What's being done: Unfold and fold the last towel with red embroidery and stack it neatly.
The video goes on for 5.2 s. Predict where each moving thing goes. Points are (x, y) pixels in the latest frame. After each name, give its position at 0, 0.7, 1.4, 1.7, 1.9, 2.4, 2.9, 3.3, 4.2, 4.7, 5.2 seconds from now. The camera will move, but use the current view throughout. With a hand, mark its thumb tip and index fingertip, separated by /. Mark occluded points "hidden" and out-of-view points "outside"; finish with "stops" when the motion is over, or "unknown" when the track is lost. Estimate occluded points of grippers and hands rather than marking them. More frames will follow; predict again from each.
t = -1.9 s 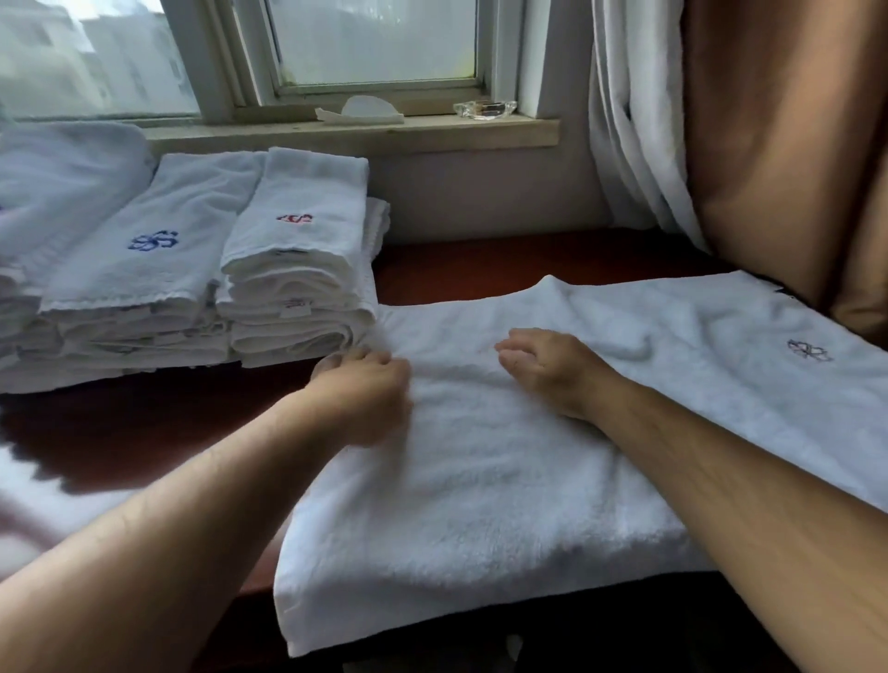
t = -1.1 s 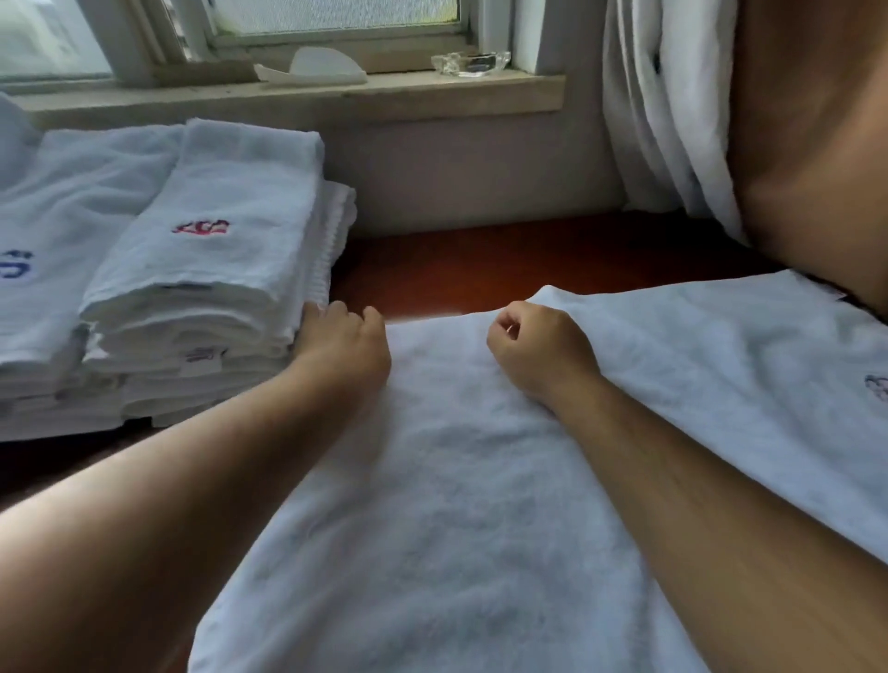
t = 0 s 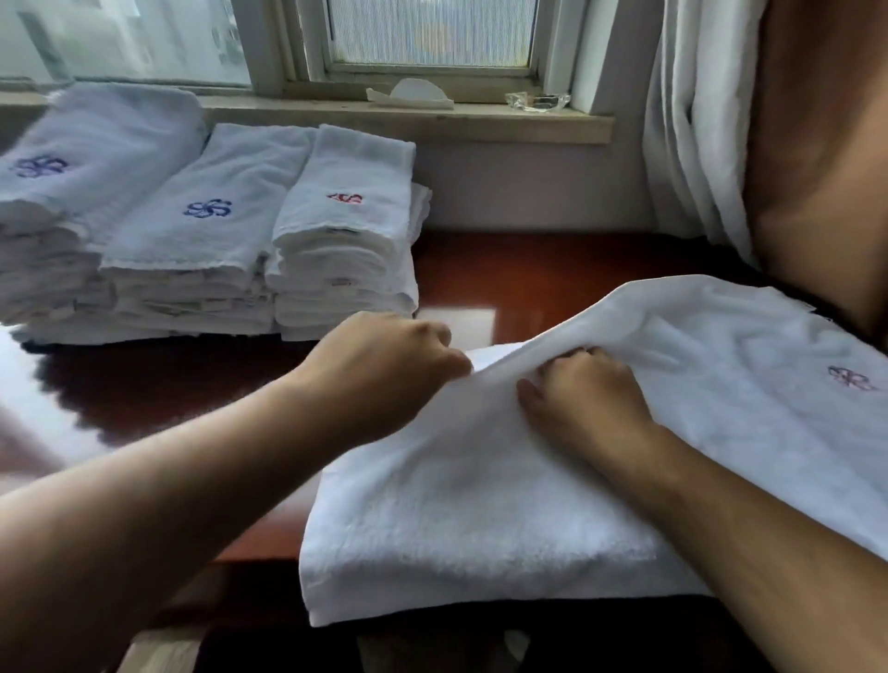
white towel with red flower embroidery: (610, 444) (617, 457) (637, 441) (605, 456) (612, 456) (621, 449) (625, 451) (629, 453) (628, 449) (607, 451) (607, 451)
left hand: (430, 363)/(478, 367) (446, 429)/(445, 422) (662, 344)/(682, 345) (686, 362)/(689, 373) (690, 351)/(707, 348) (659, 364)/(645, 368) (667, 374)/(699, 350) (702, 374)/(703, 381) (696, 397)/(709, 378) (592, 396)/(595, 354) (365, 406)/(373, 361)
right hand: (524, 376)/(545, 369) (656, 368)/(633, 376) (756, 287)/(746, 324) (727, 297)/(743, 320) (784, 275)/(785, 296) (743, 308)/(755, 323) (867, 316)/(868, 321) outside (802, 358)/(849, 374) (689, 348)/(720, 345) (433, 403)/(453, 359)

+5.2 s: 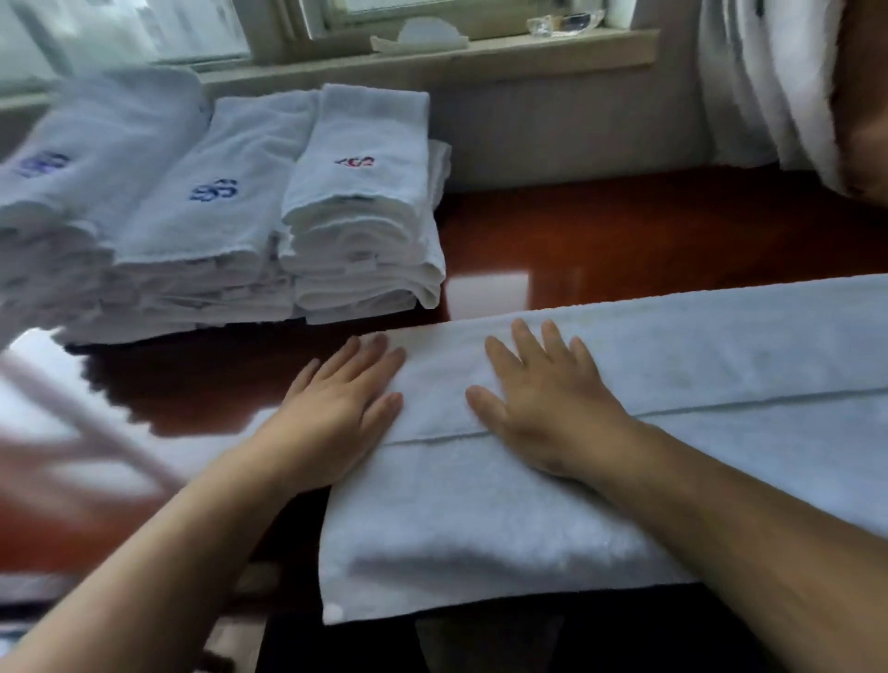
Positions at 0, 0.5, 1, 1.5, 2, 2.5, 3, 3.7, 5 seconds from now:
white towel with red flower embroidery: (680, 430) (680, 430) (692, 439) (658, 375) (680, 383) (639, 382) (646, 382) (704, 395) (719, 402)
left hand: (398, 389)/(404, 339) (404, 500)/(403, 474) (368, 500)/(388, 482) (396, 321)/(370, 332) (598, 354)/(596, 319) (670, 302)/(633, 305) (810, 310)/(790, 313) (878, 303)/(817, 308) (853, 322)/(801, 328)
right hand: (472, 381)/(490, 330) (459, 489)/(451, 467) (522, 556)/(489, 512) (520, 320)/(538, 322) (699, 380)/(696, 354) (824, 307)/(867, 301) outside outside outside

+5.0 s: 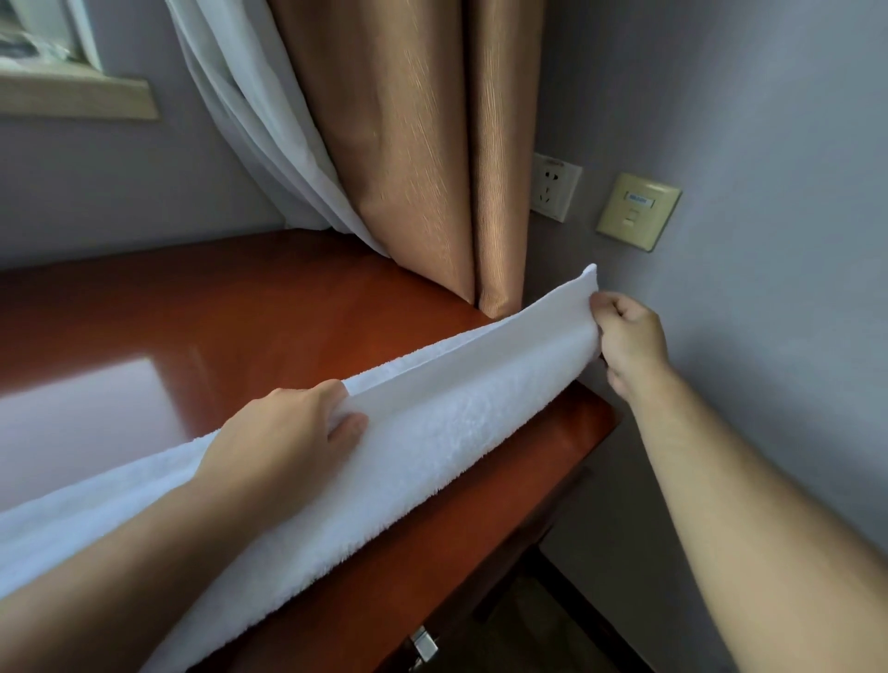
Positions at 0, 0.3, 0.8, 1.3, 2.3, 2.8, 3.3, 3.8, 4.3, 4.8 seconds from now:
white towel with red flower embroidery: (333, 472) (339, 471) (343, 468) (190, 548) (128, 596) (61, 651) outside (33, 672) (323, 462) (328, 474)
left hand: (356, 402)/(318, 422) (351, 400)/(318, 424) (352, 371)/(323, 397) (110, 489)/(66, 488) outside outside unknown
right hand: (588, 296)/(573, 301) (591, 308)/(577, 328) (558, 333)/(563, 341) (308, 404)/(353, 361) outside outside outside outside (423, 300)/(411, 321) (436, 349)/(424, 369)

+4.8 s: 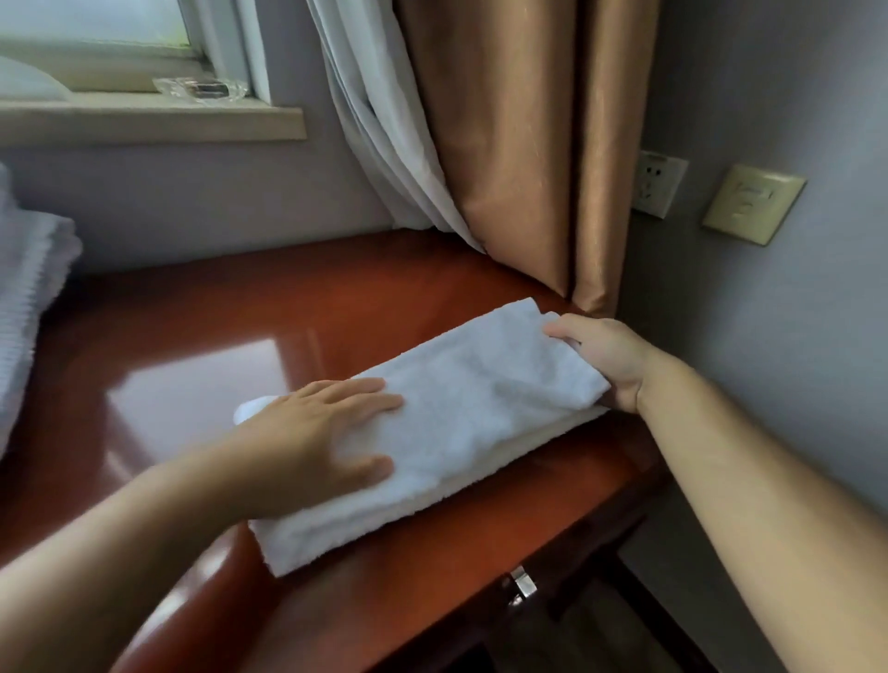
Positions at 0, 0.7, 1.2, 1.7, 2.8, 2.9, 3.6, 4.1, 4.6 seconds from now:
white towel with red flower embroidery: (451, 423) (415, 428) (397, 435) (385, 440) outside outside hidden outside outside
left hand: (392, 466)/(410, 396) (362, 453)/(384, 395) (346, 474)/(364, 388) (287, 428)/(317, 396) outside outside unknown
right hand: (539, 331)/(527, 349) (537, 348)/(551, 372) (456, 379)/(451, 356) (465, 356)/(459, 344) outside outside unknown

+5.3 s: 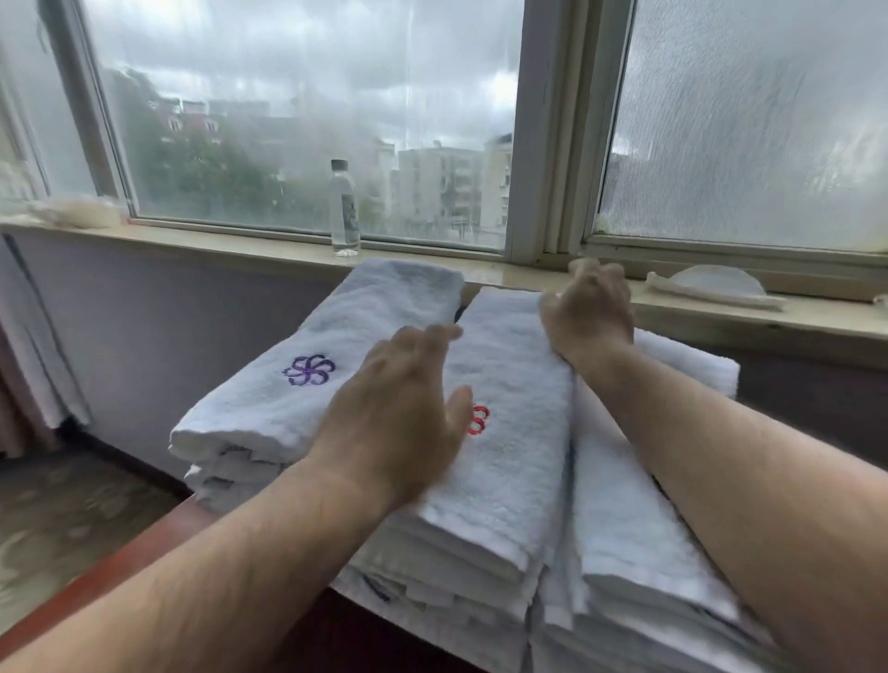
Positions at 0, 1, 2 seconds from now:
left hand: (477, 381)/(457, 315) outside/(560, 553) (667, 386)/(661, 385)
right hand: (555, 289)/(576, 283) (806, 603)/(789, 523) (712, 390)/(717, 416)

